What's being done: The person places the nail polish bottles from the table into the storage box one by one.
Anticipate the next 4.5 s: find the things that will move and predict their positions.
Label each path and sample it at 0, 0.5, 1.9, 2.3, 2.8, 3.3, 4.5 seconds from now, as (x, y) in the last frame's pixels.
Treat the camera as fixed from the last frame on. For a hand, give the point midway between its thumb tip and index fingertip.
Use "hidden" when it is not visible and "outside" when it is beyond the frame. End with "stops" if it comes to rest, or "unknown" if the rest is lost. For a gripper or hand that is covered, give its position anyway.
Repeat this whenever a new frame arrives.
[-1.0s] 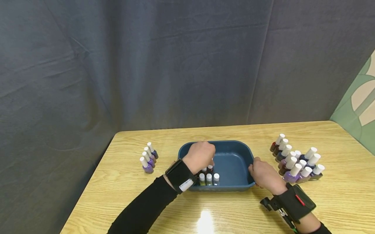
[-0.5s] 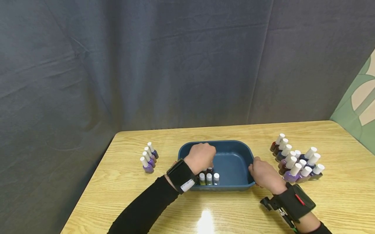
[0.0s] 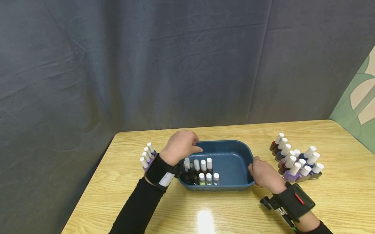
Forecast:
light purple nail polish bottle: (145, 164) (145, 164) (146, 166) (144, 166) (147, 163) (164, 154) (219, 161)
left hand: (202, 151) (150, 145) (148, 166) (144, 166) (145, 162) (166, 152) (225, 162)

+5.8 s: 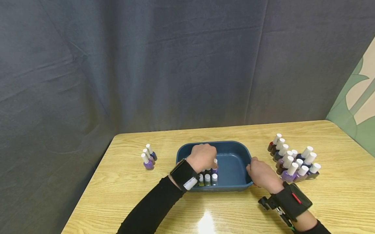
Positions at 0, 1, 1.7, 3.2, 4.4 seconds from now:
deep purple nail polish bottle: (148, 162) hidden (146, 162) (148, 158) (188, 152)
left hand: (218, 166) (173, 147) (146, 154) (149, 157) (189, 147)

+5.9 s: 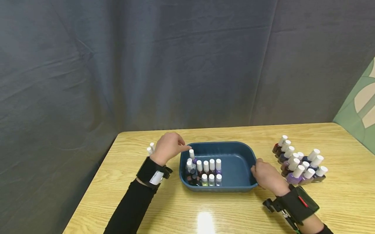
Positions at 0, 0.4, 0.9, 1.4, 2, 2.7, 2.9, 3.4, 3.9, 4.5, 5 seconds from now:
mauve nail polish bottle: (151, 152) (151, 152) (151, 152) (152, 156) (151, 151) (173, 143) (185, 140) (201, 149) (200, 155) stops
left hand: (191, 149) (157, 136) (150, 144) (154, 155) (152, 147) (174, 139) (186, 137) (206, 147) (205, 153) (205, 157) (201, 150)

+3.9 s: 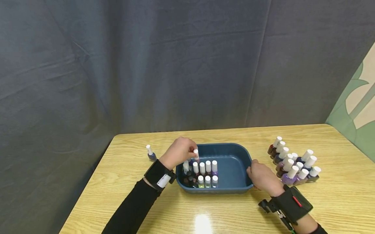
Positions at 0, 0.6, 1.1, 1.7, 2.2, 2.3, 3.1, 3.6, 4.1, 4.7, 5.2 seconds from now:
navy nail polish bottle: (151, 153) (151, 153) (151, 153) (151, 153) (151, 155) (151, 154) (160, 145) (168, 144) (194, 142) (205, 149) (203, 156)
left hand: (201, 155) (201, 159) (197, 152) (155, 139) (155, 146) (156, 147) (162, 140) (170, 139) (201, 138) (213, 149) (211, 156)

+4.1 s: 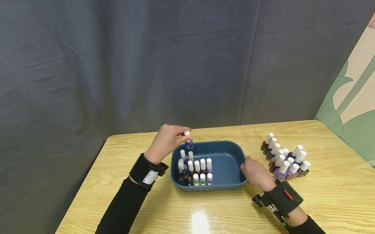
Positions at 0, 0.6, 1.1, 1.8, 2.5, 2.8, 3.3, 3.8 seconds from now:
navy nail polish bottle: (189, 141) (200, 148) (197, 155) (198, 158) stops
left hand: (195, 137) (208, 147) (205, 154) (202, 149) (166, 150) (174, 154) (178, 158) (178, 159)

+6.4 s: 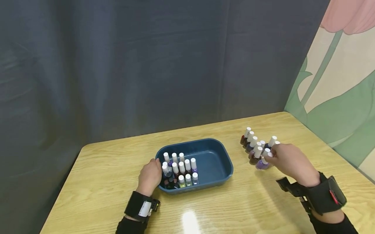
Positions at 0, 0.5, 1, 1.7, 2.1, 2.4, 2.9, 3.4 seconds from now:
light purple nail polish bottle: (264, 162) (249, 154) (213, 160) (204, 174) stops
right hand: (275, 159) (256, 149) (217, 157) (207, 172) (205, 175) (205, 176) (206, 172) (232, 150)

